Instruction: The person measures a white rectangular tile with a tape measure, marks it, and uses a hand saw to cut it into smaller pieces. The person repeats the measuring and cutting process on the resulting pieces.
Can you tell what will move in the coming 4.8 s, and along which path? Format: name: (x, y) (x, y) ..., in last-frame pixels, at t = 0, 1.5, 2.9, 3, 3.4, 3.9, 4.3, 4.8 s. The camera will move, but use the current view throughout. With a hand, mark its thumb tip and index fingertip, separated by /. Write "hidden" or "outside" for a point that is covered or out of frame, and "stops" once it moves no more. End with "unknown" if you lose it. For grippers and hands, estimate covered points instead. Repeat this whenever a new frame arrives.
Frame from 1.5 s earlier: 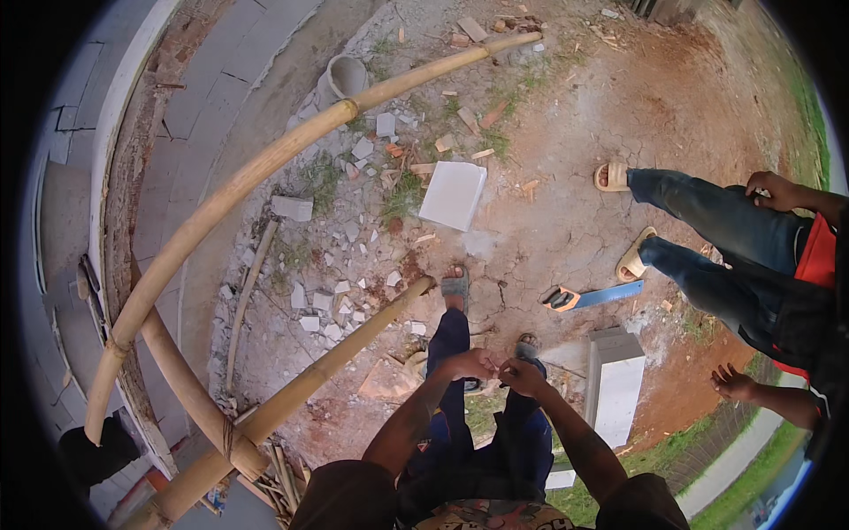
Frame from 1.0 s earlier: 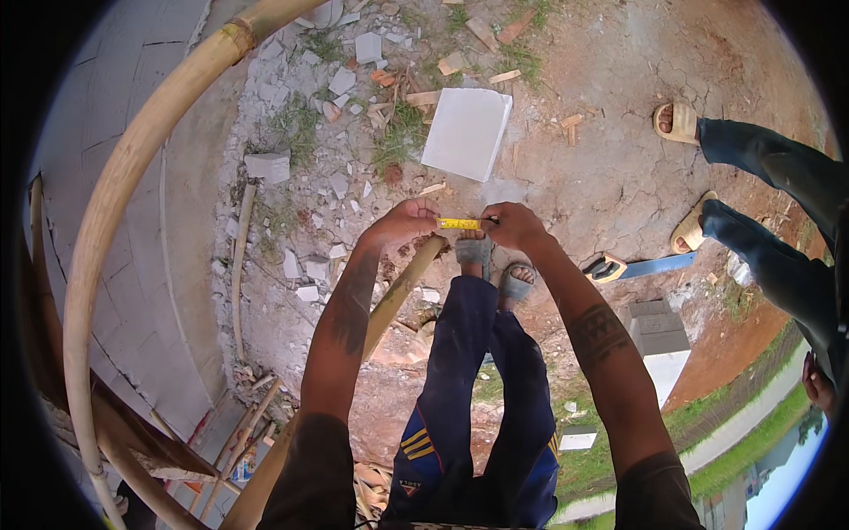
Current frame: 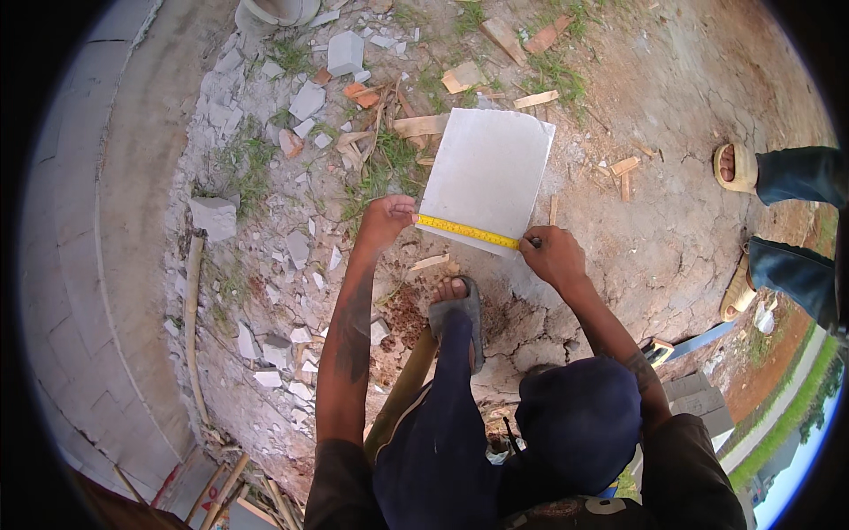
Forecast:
tape measure with black case and yellow blade: (532, 242) (580, 228) (593, 203) (594, 203) (592, 197) (622, 196) (614, 197) (590, 205)
white rectangular tile: (487, 179) (505, 175) (516, 173) stops
left hand: (416, 218)/(412, 201) (463, 241)/(466, 233) (520, 228)/(468, 200) (518, 228)/(467, 201) (520, 229)/(466, 203) (518, 230)/(462, 203) stops
right hand: (527, 242)/(526, 241) (555, 231)/(556, 210) (580, 212)/(584, 172) (582, 212)/(585, 173) (576, 208)/(578, 176) (609, 194)/(617, 190) (603, 192)/(611, 185) (586, 191)/(584, 174)

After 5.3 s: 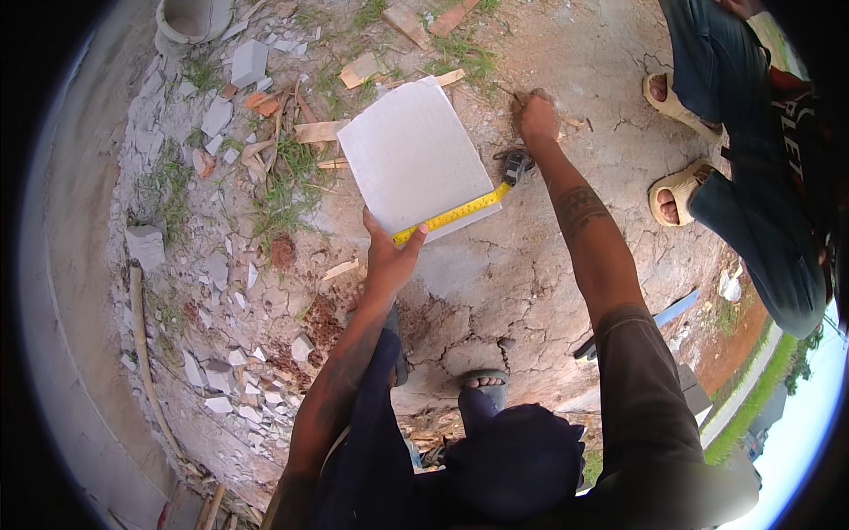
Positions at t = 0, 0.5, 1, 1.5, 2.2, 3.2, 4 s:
thin marking nail: (516, 95) (523, 101) (495, 205) (442, 232) (440, 232) (441, 231) hidden
left hand: (425, 225)/(369, 199) (433, 225)/(374, 202) (436, 226)/(374, 203) (439, 224)/(377, 201) (440, 225)/(375, 201) (440, 225)/(375, 203) (406, 236)/(387, 227)
right hand: (514, 99)/(520, 94) (527, 105)/(533, 102) (506, 219)/(513, 216) (455, 239)/(462, 250) (452, 236)/(460, 245) (455, 239)/(464, 242) (495, 170)/(528, 165)

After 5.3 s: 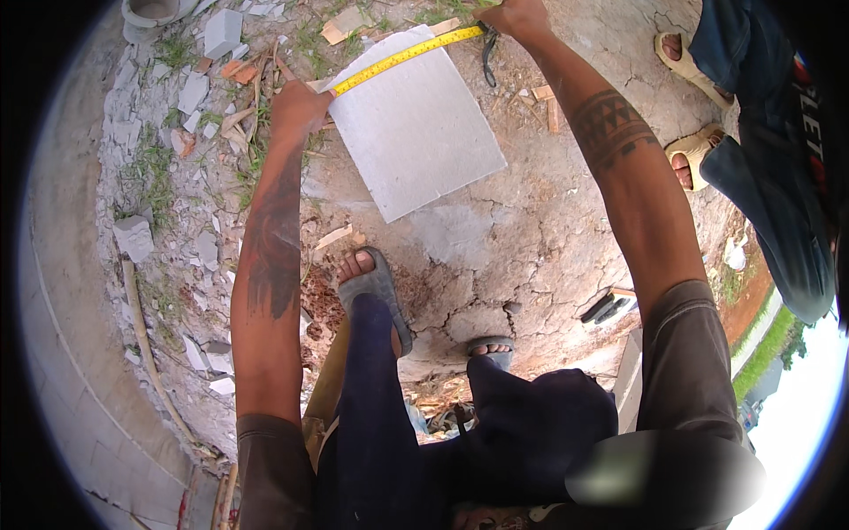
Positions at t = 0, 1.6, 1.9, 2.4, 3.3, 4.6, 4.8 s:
tape measure with black case and yellow blade: (491, 24) (483, 41) (482, 37) (483, 37) (480, 37) (470, 28) (472, 38)
left hand: (330, 95)/(312, 105) (380, 85)/(346, 91) (380, 82)/(345, 87) (385, 74)/(346, 86) (386, 74)/(349, 82) (362, 84)/(336, 96) (340, 94)/(324, 107)
right hand: (481, 17)/(505, 5) (394, 83)/(398, 80) (396, 79)/(396, 77) (399, 77)/(398, 76) (410, 88)/(407, 86) (463, 38)/(471, 27) (492, 47)/(484, 34)

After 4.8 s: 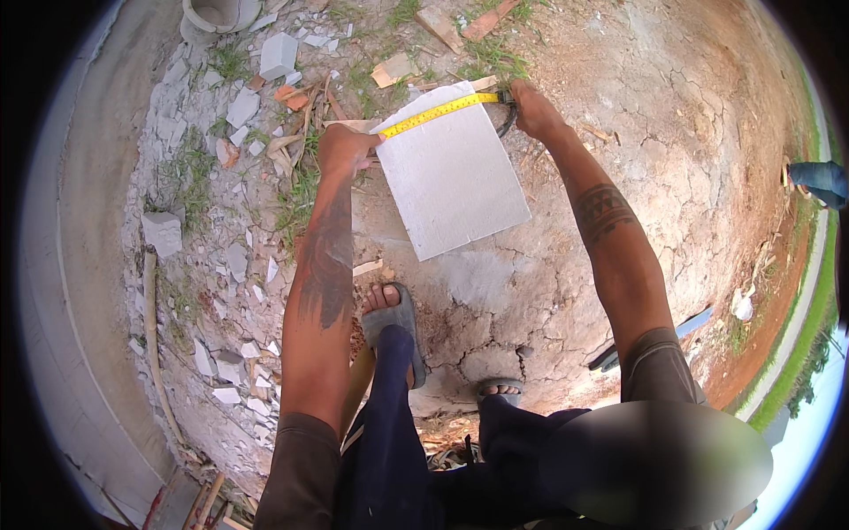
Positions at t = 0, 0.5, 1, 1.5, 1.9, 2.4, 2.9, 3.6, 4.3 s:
tape measure with black case and yellow blade: (505, 97) (516, 146) (631, 229) stops
hand saw with orange handle: (682, 329) (682, 329) (682, 329) (682, 329) (667, 339) (710, 337) (455, 235) stops
left hand: (382, 136)/(365, 147) (466, 115)/(449, 110) (371, 145)/(362, 135) (404, 150)/(379, 137) (402, 151)/(377, 135) (406, 163)/(389, 140) (412, 177)/(393, 142) (434, 186)/(398, 156) (433, 185)/(398, 155)
right hand: (522, 106)/(515, 93) (517, 163)/(545, 154) (624, 230)/(640, 240) (670, 276)/(679, 279) (600, 346)/(611, 351) (623, 387)/(625, 388) (489, 336)/(500, 337) (502, 333)/(512, 335) (497, 333)/(505, 335)

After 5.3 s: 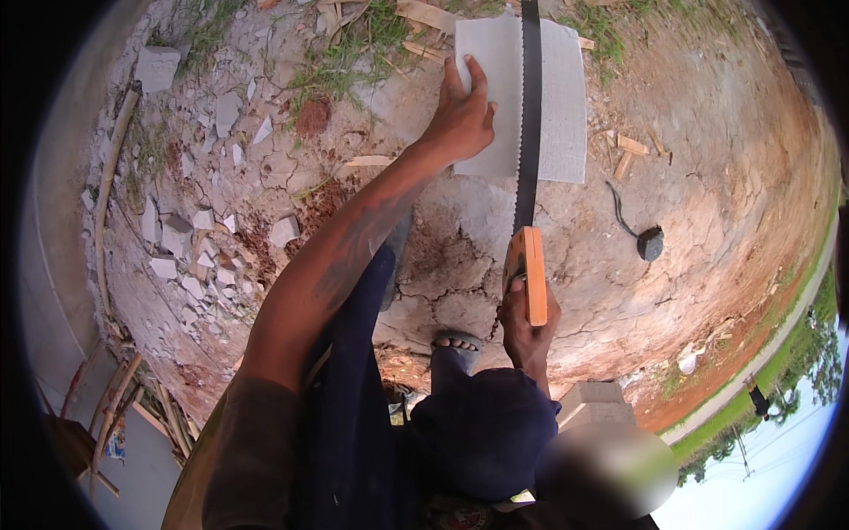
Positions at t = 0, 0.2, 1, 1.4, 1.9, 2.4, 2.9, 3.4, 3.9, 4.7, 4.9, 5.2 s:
hand saw with orange handle: (529, 159) (529, 157) (529, 156) (529, 152) (531, 145) (530, 151) (527, 161) (526, 139) (525, 135) (545, 154) (550, 151) (542, 156)
left hand: (493, 105)/(467, 59) (495, 105)/(469, 60) (509, 76)/(482, 39) (508, 66)/(490, 33) (508, 68)/(490, 35) unknown
right hand: (513, 282)/(511, 286) (518, 280)/(515, 287) (516, 277)/(513, 292) (514, 277)/(510, 294) (517, 270)/(514, 289) (518, 273)/(515, 291) (514, 280)/(511, 295) (518, 262)/(517, 278) (515, 255)/(513, 269) (502, 222)/(498, 223) (498, 219)/(494, 222) (491, 221)/(488, 221)

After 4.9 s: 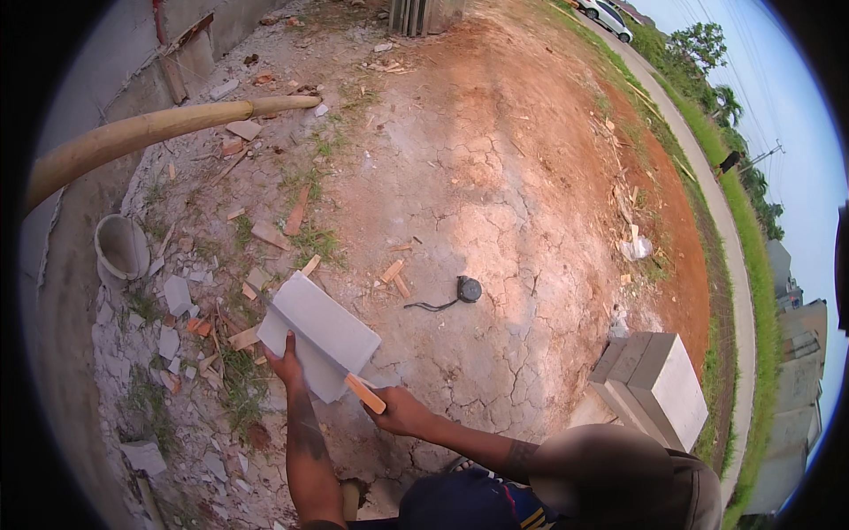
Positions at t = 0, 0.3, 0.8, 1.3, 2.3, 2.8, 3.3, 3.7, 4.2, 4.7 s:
hand saw with orange handle: (330, 360) (328, 365) (330, 366) (335, 372) (362, 380) (319, 354) (352, 381) (347, 373) (320, 348) (362, 375)
right hand: (362, 405)/(368, 406) (363, 409)/(367, 409) (378, 412)/(390, 415) (389, 415)/(406, 422) (413, 428)/(422, 434) (362, 391)/(379, 399) (404, 427)/(417, 434) (394, 414)/(402, 420) (377, 394)/(393, 402) (417, 415)/(423, 418)

